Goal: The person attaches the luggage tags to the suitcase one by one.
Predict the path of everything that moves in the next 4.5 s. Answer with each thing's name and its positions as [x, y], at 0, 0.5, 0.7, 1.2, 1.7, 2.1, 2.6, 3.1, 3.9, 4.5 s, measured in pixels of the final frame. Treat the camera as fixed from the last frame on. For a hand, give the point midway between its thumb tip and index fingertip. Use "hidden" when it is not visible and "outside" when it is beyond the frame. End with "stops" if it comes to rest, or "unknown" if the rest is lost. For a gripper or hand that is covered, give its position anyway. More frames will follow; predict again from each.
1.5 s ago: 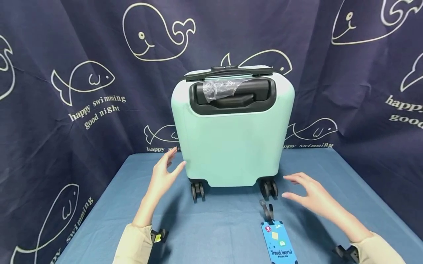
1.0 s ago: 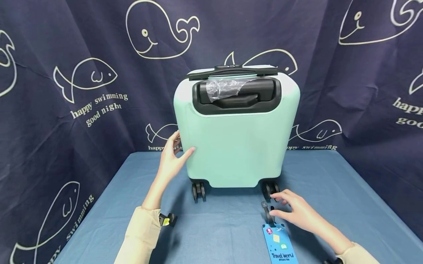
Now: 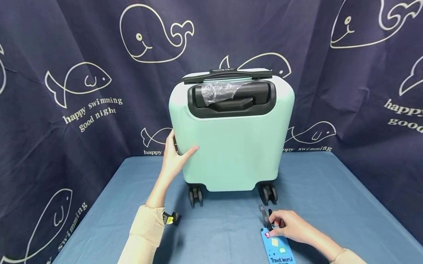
blue luggage tag: [278, 248] [278, 248] [279, 248] [275, 246] [276, 243] [276, 236] [280, 226] [283, 214] [280, 189] [279, 167]
right hand: [273, 231] [275, 230] [276, 230] [275, 226] [275, 222] [280, 218] [284, 210] [289, 198] [294, 176] [294, 152]

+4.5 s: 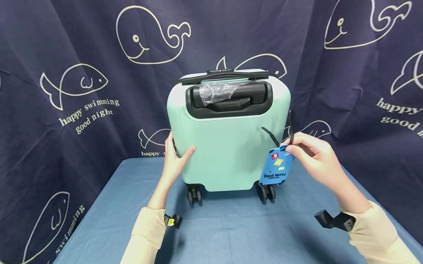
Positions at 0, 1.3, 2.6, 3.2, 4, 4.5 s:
blue luggage tag: [277, 166] [274, 120] [251, 99] [253, 101] [252, 99] [249, 97]
right hand: [291, 151] [287, 96] [253, 73] [250, 75] [245, 78] [240, 76]

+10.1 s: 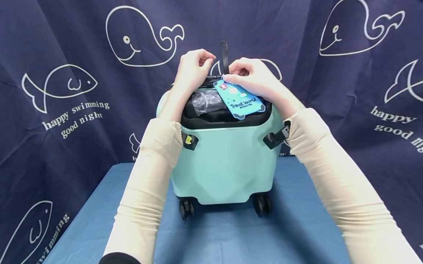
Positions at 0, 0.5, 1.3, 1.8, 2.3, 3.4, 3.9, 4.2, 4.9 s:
left hand: [217, 57] [226, 68] [222, 77] [223, 73] [222, 69] [220, 61] [223, 60] [226, 63] [226, 68]

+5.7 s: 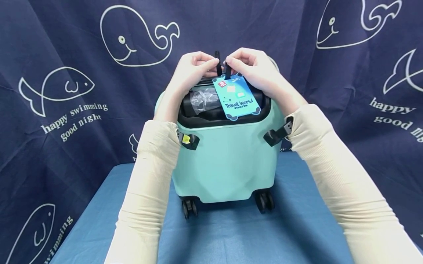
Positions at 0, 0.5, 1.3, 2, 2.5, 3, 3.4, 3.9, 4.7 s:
right hand: [231, 63] [231, 58] [226, 50] [226, 53] [226, 54] stops

